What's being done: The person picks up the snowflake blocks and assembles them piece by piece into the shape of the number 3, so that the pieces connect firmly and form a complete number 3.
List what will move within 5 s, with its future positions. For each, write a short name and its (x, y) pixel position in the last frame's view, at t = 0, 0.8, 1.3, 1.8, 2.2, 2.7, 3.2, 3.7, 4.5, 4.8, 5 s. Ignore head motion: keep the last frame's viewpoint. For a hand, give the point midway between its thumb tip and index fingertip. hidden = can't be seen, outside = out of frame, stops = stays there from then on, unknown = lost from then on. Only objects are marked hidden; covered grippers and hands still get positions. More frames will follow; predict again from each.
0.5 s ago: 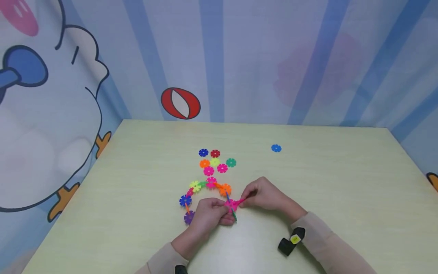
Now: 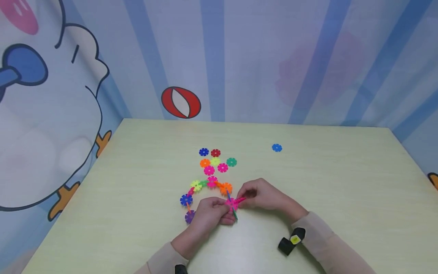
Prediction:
multicolored snowflake block assembly: (212, 182) (214, 182) (211, 184) (222, 181) stops
right hand: (236, 198) (233, 202) (235, 196) (238, 195) (237, 198) (237, 197) (235, 198) (235, 199) (234, 198) (243, 180) (254, 162)

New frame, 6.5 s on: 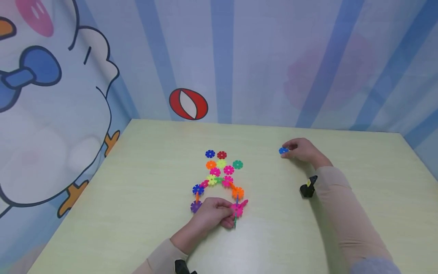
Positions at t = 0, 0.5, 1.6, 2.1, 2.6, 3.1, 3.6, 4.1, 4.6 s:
light blue snowflake block: (283, 151) (286, 152) (262, 183) (255, 194) (253, 197) (251, 199) stops
right hand: (276, 150) (280, 150) (259, 178) (251, 187) (250, 189) (249, 191) stops

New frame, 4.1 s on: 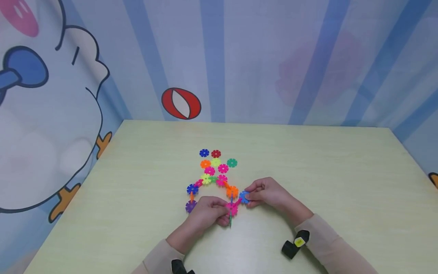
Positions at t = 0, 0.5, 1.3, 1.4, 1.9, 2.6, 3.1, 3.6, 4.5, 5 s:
green snowflake block: (232, 163) (232, 163) (232, 163) (232, 163) (232, 162) (239, 165) (254, 181) (251, 194) (248, 196) (246, 198)
left hand: (229, 204) (229, 204) (228, 202) (228, 202) (228, 202) (225, 201) (222, 200) (224, 192) (230, 197) (229, 200)
right hand: (243, 191) (242, 191) (234, 159) (232, 158) (228, 159) (236, 161) (250, 176) (250, 190) (248, 193) (247, 195)

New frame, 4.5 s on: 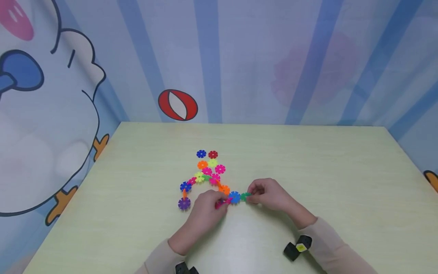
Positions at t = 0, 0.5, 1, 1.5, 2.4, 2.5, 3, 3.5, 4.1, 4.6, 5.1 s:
pink snowflake block: (228, 201) (226, 203) (225, 205) (222, 206) (218, 206) stops
light blue snowflake block: (235, 198) (233, 200) (232, 202) (229, 204) (226, 206) stops
green snowflake block: (245, 196) (243, 199) (241, 201) (239, 205) (235, 208) stops
left hand: (227, 198) (226, 201) (224, 203) (221, 202) (218, 204) stops
right hand: (245, 193) (244, 196) (242, 198) (240, 203) (236, 207) stops

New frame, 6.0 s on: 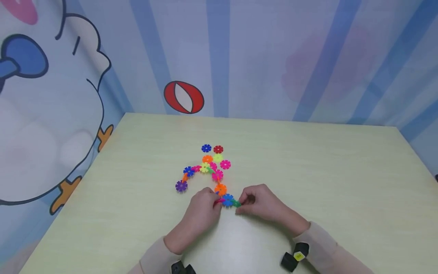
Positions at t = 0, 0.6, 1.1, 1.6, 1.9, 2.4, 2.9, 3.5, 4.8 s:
pink snowflake block: (221, 201) (219, 199) (216, 196) (214, 195) (213, 195) (213, 196) (212, 195) (212, 195) hidden
light blue snowflake block: (228, 200) (226, 199) (223, 196) (221, 195) stops
green snowflake block: (236, 203) (234, 203) (232, 199) (230, 199) stops
pink snowflake block: (225, 164) (225, 164) (225, 164) (228, 164) (230, 164) (237, 176) (242, 197) (238, 208) (237, 205)
left hand: (221, 199) (217, 197) (216, 195) (213, 193) (213, 193) (213, 193) (213, 192) (212, 191) (227, 193)
right hand: (236, 204) (234, 164) (225, 158) (227, 162) (227, 163) (235, 172) (239, 188) (236, 199) (237, 196)

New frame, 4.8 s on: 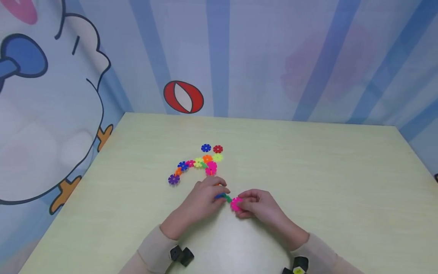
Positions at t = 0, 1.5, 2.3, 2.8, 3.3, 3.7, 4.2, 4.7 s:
left hand: (226, 193) (224, 194) (221, 193) (207, 182) (205, 191) (205, 191) (204, 186) (206, 191)
right hand: (236, 196) (232, 196) (230, 195) (231, 194) (230, 197) (230, 199) (232, 192) (224, 159)

